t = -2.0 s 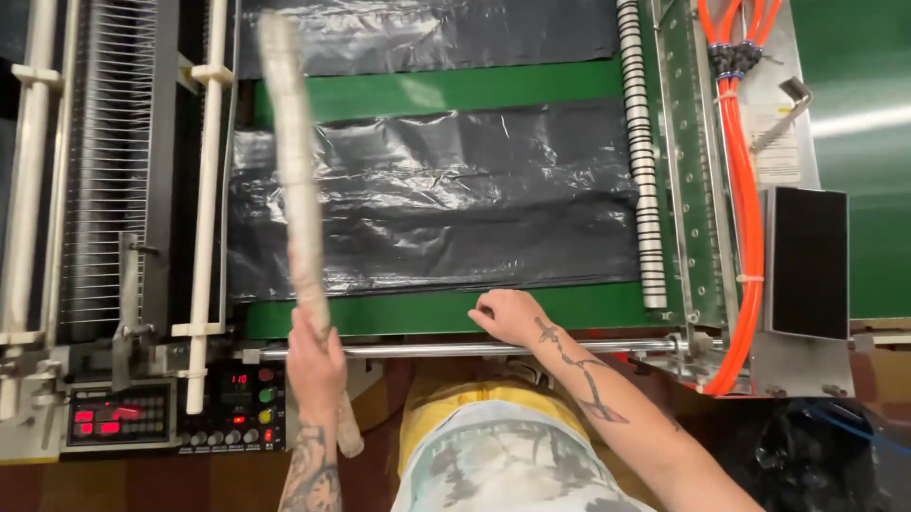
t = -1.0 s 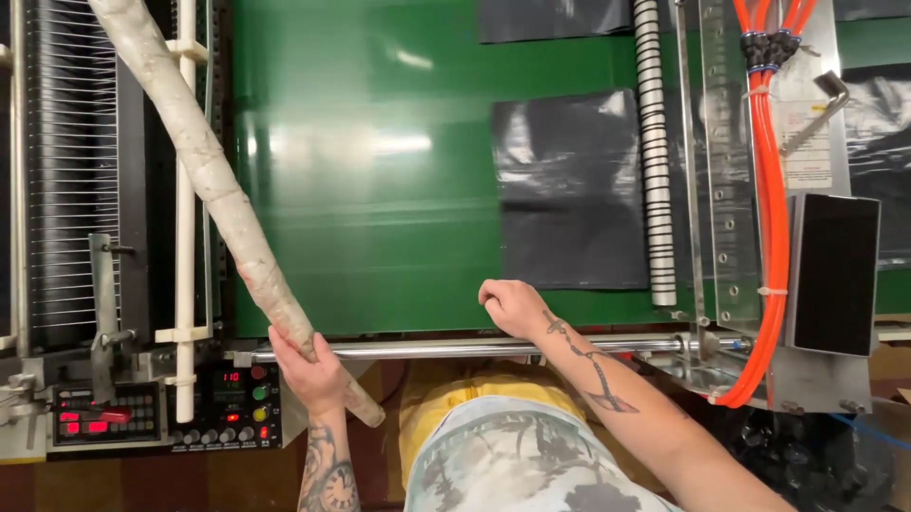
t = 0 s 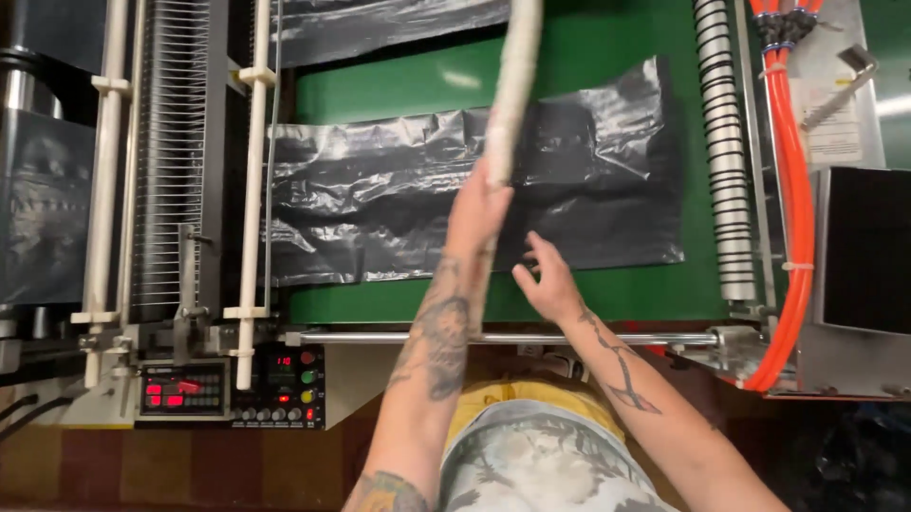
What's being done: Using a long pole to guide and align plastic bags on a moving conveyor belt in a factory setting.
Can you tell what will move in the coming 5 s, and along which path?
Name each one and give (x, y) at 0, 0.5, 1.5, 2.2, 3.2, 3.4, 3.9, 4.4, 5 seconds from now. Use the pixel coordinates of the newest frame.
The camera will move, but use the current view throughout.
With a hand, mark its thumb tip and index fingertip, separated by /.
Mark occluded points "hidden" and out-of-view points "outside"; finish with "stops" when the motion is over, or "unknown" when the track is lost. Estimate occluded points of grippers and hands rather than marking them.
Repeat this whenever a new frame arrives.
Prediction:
long white wrapped pole: (501, 142) (428, 182) (332, 229) (452, 134) (333, 207) (302, 217) (460, 127) (508, 175) (297, 195)
left hand: (507, 191)/(487, 156) (404, 312)/(383, 277) (365, 315)/(329, 294) (471, 182)/(444, 153) (370, 292)/(334, 274) (347, 283)/(310, 266) (478, 194)/(448, 167) (470, 280)/(455, 237) (340, 276)/(302, 255)
right hand: (519, 275)/(527, 242) (526, 276)/(532, 256) (522, 290)/(531, 263) (505, 292)/(507, 258) (525, 286)/(535, 259) (524, 287)/(535, 261) (509, 299)/(509, 258) (519, 279)/(530, 252) (519, 291)/(527, 263)

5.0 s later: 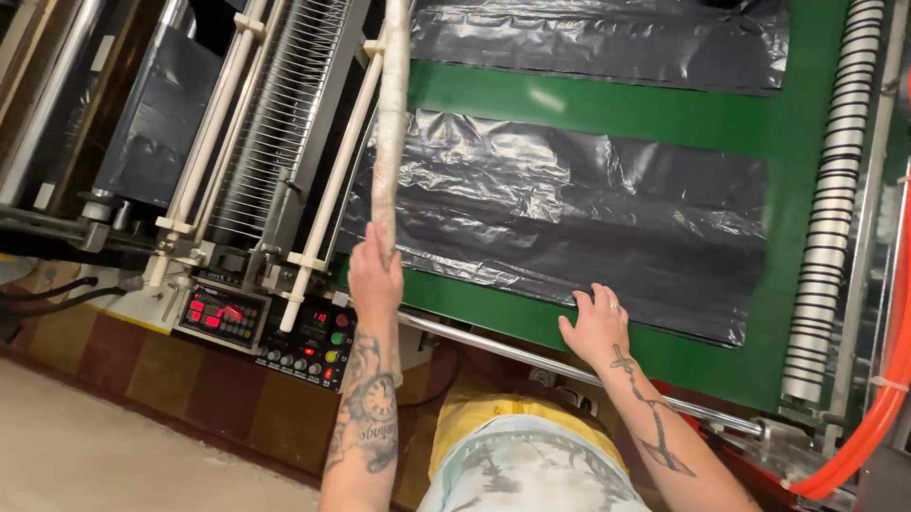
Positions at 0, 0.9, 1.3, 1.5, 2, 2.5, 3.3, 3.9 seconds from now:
long white wrapped pole: (386, 171) (665, 183) (480, 194) (406, 176) (400, 135) (671, 176) (373, 179) (509, 128)
left hand: (400, 256)/(373, 226) (638, 239)/(632, 191) (445, 295)/(434, 258) (412, 277)/(388, 247) (412, 230)/(383, 200) (646, 234)/(634, 190) (402, 267)/(368, 239) (514, 183)/(494, 152)
right hand: (563, 321)/(577, 296) (592, 298)/(621, 278) (564, 317)/(579, 293) (564, 319)/(580, 295) (555, 316)/(559, 302) (614, 296)/(658, 276) (574, 317)/(588, 302) (561, 317)/(571, 309)

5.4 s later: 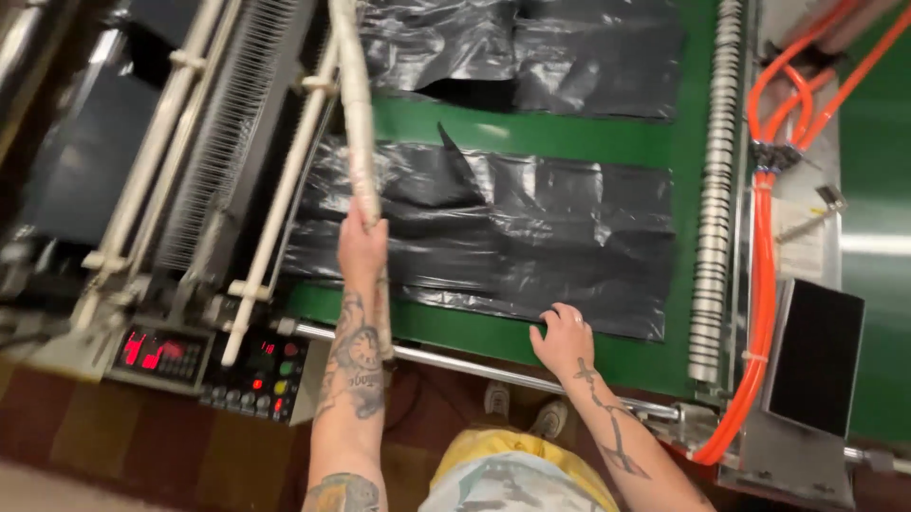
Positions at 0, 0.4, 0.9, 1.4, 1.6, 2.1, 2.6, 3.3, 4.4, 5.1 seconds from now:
long white wrapped pole: (360, 156) (586, 177) (376, 210) (313, 193) (337, 177) (583, 186) (404, 231) (329, 180) (393, 231) (387, 156)
left hand: (390, 224)/(361, 198) (582, 208)/(567, 180) (385, 325)/(359, 298) (343, 279)/(310, 257) (363, 235)/(334, 214) (571, 227)/(559, 191) (393, 334)/(371, 303) (352, 233)/(320, 207) (391, 320)/(367, 288) (415, 202)/(390, 179)
right hand: (532, 329)/(542, 322) (547, 321)/(551, 315) (529, 329)/(546, 311) (530, 331)/(545, 312) (528, 332)/(537, 316) (539, 321)/(560, 299) (531, 258)/(557, 233) (458, 346)/(462, 319) (564, 287)/(563, 279) (465, 293)/(462, 270)

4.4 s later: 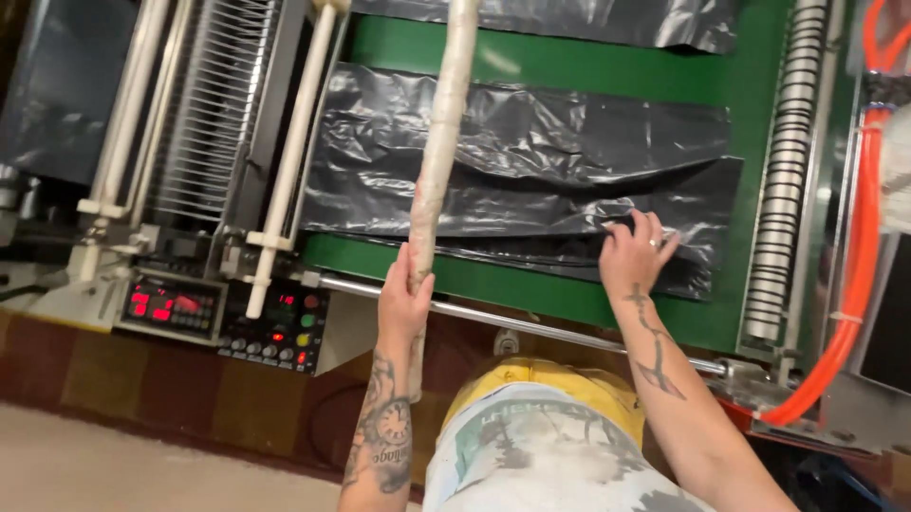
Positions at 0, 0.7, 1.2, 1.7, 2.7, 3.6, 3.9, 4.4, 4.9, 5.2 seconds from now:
long white wrapped pole: (434, 178) (427, 89) (616, 129) (356, 195) (349, 175) (351, 175) (352, 182) (366, 158) (636, 105) (593, 157)
left hand: (433, 276)/(407, 241) (459, 145)/(430, 117) (594, 185)/(585, 141) (392, 263)/(361, 238) (391, 261)/(354, 238) (392, 260)/(355, 238) (392, 260)/(355, 240) (399, 220)/(362, 194) (625, 161)/(608, 118) (541, 247)/(539, 198)
right hand: (611, 239)/(611, 231) (519, 247)/(511, 222) (617, 235)/(648, 214) (608, 243)/(632, 224) (534, 337)/(564, 336) (536, 337)/(566, 336) (539, 338)/(567, 338) (524, 330)/(526, 301) (647, 209)/(683, 214) (597, 263)/(612, 241)

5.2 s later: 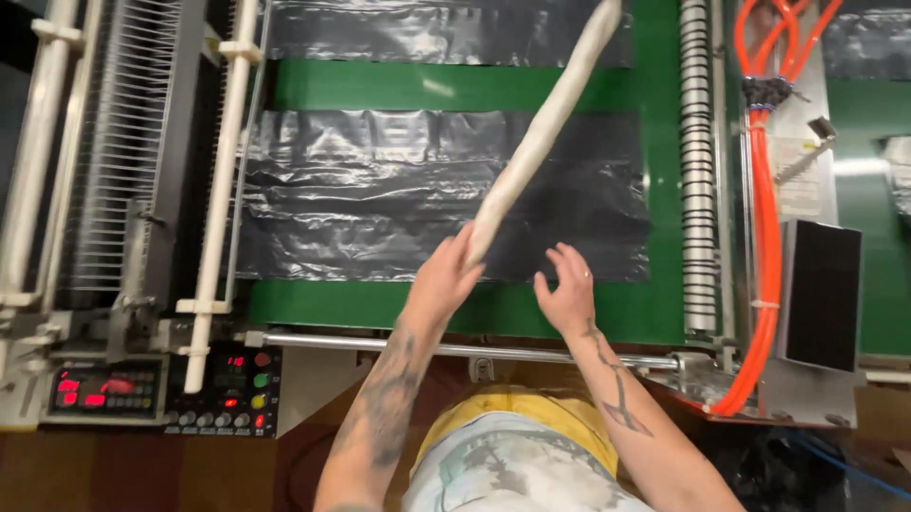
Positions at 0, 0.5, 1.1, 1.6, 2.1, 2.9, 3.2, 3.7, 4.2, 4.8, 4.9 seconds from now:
long white wrapped pole: (515, 178) (329, 211) (320, 221) (308, 152) (557, 139) (294, 186) (285, 145) (562, 131) (385, 189) (264, 148) (293, 135)
left hand: (480, 270)/(471, 224) (354, 324)/(315, 298) (351, 322)/(310, 294) (350, 217)/(308, 188) (548, 188)/(536, 142) (332, 272)/(293, 245) (324, 211)/(283, 179) (549, 195)/(535, 151) (377, 318)/(352, 283) (305, 243)/(262, 213) (326, 217)/(286, 186)
right hand: (540, 276)/(551, 254) (522, 293)/(533, 267) (524, 296)/(532, 268) (500, 307)/(501, 282) (538, 275)/(551, 260) (527, 289)/(535, 266) (515, 298)/(516, 279) (548, 252)/(562, 240) (512, 291)/(521, 269) (508, 296)/(516, 272) (485, 304)/(490, 280)

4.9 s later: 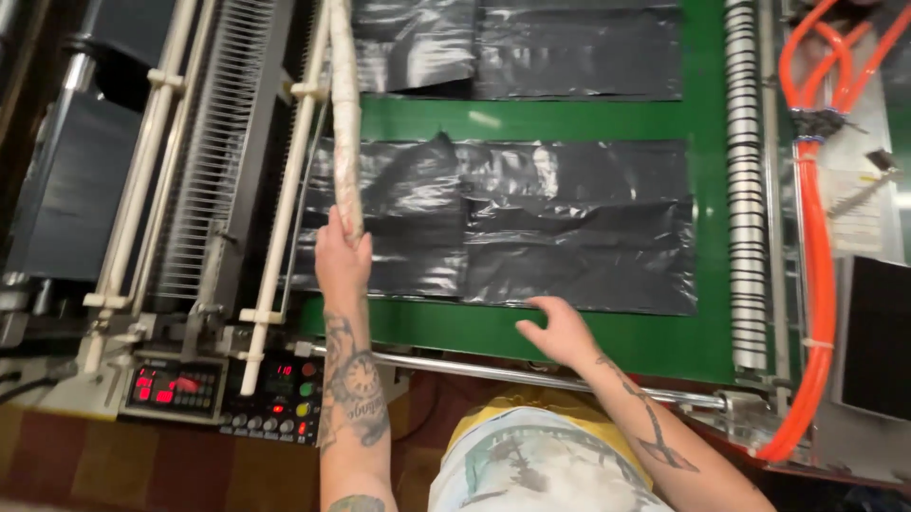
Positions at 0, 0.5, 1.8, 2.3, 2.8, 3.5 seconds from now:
long white wrapped pole: (346, 164) (586, 174) (430, 145) (567, 212) (401, 236) (435, 138)
left hand: (371, 238)/(337, 209) (559, 244)/(549, 207) (448, 206)/(423, 178) (533, 293)/(521, 251) (416, 347)/(385, 318) (451, 198)/(427, 173)
right hand: (519, 327)/(524, 303) (575, 294)/(593, 276) (475, 322)/(472, 288) (577, 319)/(591, 296) (570, 320)/(581, 294) (504, 329)/(500, 308)

